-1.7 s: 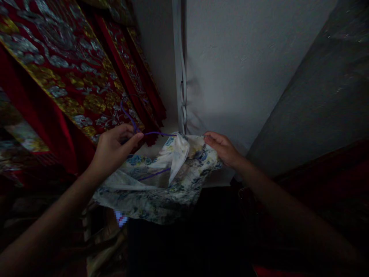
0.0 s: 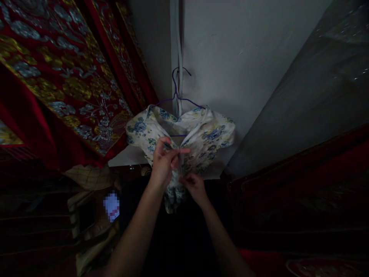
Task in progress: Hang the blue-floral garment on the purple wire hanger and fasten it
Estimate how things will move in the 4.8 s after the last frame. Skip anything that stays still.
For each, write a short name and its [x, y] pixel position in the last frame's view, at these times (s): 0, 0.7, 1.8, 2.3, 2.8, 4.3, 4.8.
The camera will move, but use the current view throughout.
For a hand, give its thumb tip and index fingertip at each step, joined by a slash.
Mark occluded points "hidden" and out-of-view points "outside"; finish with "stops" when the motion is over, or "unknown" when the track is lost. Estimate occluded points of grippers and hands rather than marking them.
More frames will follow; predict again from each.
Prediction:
blue-floral white garment: [183, 158] [183, 153] [185, 158] [165, 176] [177, 203] [178, 158] [179, 152]
left hand: [181, 149]/[169, 144] [183, 124]/[177, 110] [167, 128]/[167, 135] [136, 144]/[137, 144] [182, 179]/[192, 163] [138, 124]/[147, 118] [134, 110]/[140, 107]
right hand: [180, 179]/[185, 184] [192, 118]/[190, 110] [234, 155]/[234, 155] [198, 167]/[196, 165] unknown

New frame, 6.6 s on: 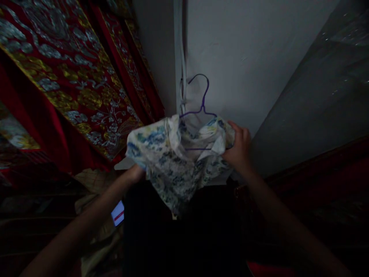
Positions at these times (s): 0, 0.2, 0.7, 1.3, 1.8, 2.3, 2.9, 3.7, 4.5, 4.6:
blue-floral white garment: [176, 165] [185, 146] [170, 165] [175, 153] [178, 162] [179, 161] [178, 159] [185, 149] [179, 161] [179, 164]
purple wire hanger: [201, 122] [203, 93] [169, 117] [184, 97] [194, 115] stops
left hand: [157, 151]/[166, 153] [168, 160]/[175, 161] [165, 177]/[160, 170] [165, 176]/[162, 169] [168, 190]/[176, 184] [167, 192]/[176, 185] [183, 190]/[174, 176] [200, 170]/[198, 167] [118, 156]/[124, 154] [132, 169]/[136, 166]
right hand: [218, 143]/[229, 123] [223, 120]/[235, 100] [205, 138]/[208, 110] [210, 128]/[216, 100] [204, 173]/[201, 167] [195, 177]/[194, 185] [190, 185]/[191, 198] [200, 124]/[198, 134] [186, 179]/[186, 191] [185, 184]/[185, 196]

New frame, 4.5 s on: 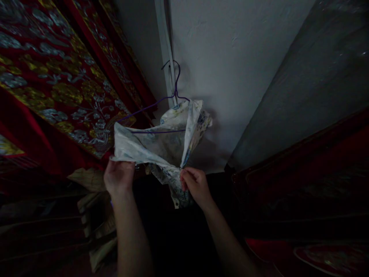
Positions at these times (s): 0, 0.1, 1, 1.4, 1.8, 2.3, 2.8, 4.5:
blue-floral white garment: [173, 154] [173, 157] [185, 184] [175, 170] [183, 157] [173, 158] [171, 165] [212, 141]
purple wire hanger: [171, 108] [171, 108] [171, 108] [171, 108] [194, 105] [186, 108] [186, 110] [193, 76]
left hand: [110, 154]/[116, 151] [126, 166]/[130, 162] [180, 185]/[183, 181] [159, 163]/[163, 167] [153, 144]/[151, 144] [148, 121]/[152, 119] [155, 117]/[162, 109] [146, 105]/[159, 109]
right hand: [180, 171]/[182, 183] [179, 176]/[181, 187] [182, 170]/[179, 170] [186, 126]/[185, 131] [205, 127]/[207, 130] [195, 132]/[197, 136] [191, 146]/[188, 133] [251, 154]/[241, 159]

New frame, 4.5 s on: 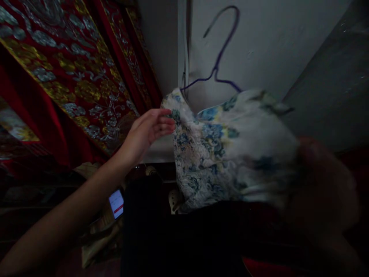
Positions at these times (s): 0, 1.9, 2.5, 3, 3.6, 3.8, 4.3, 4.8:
blue-floral white garment: [222, 150] [190, 152] [188, 153] [186, 151] [179, 148] [181, 148] [182, 157] [184, 152]
purple wire hanger: [213, 86] [182, 114] stops
left hand: [159, 108]/[171, 113] [184, 177]/[180, 179] [184, 183]/[183, 178] [183, 181]/[180, 176] [192, 180]/[194, 177] [193, 166]/[195, 162] [179, 110]/[177, 113] [137, 156]/[138, 161]
right hand: [263, 169]/[251, 172] [238, 158]/[244, 156] [184, 179]/[182, 180] [184, 179]/[183, 185] [192, 116]/[194, 125] [198, 106]/[198, 117] [187, 127]/[190, 137] [181, 160]/[182, 170]

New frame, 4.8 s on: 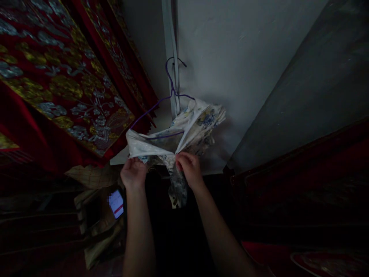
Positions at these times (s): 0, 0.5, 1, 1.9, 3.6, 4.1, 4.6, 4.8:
blue-floral white garment: [180, 146] [183, 156] [182, 197] [174, 168] [187, 147] [183, 146] stops
left hand: [131, 154]/[134, 159] [154, 162]/[158, 165] [175, 162]/[183, 158] unknown
right hand: [177, 155]/[179, 165] [185, 163]/[189, 172] [177, 183]/[168, 171] [200, 138]/[203, 140] [236, 109]/[236, 115] unknown

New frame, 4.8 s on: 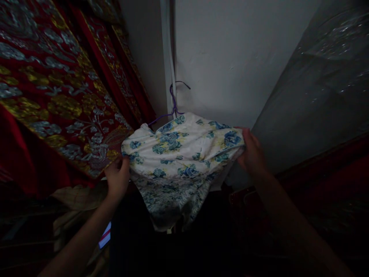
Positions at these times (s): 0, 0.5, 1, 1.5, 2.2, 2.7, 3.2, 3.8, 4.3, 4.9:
blue-floral white garment: [178, 165] [181, 166] [183, 168] [175, 171] [137, 236] [148, 238] [182, 162] [176, 175] [165, 174] [180, 165]
purple wire hanger: [175, 115] [175, 115] [175, 115] [175, 115] [137, 157] [147, 180] [196, 103] [181, 125] stops
left hand: [127, 156]/[129, 161] [134, 165]/[132, 169] [154, 167]/[154, 168] [147, 163]/[147, 164] [149, 172]/[154, 160] [138, 202]/[146, 202] [129, 160]/[145, 164] [152, 188]/[151, 183] [148, 196]/[144, 191] [179, 195]/[181, 197]
right hand: [242, 129]/[232, 131] [238, 135]/[212, 130] [235, 143]/[211, 140] [208, 143]/[206, 145] [154, 264]/[136, 239] [217, 160]/[217, 173] [246, 116]/[243, 124] [234, 164]/[244, 159] [179, 181]/[180, 192] [180, 189]/[186, 210]

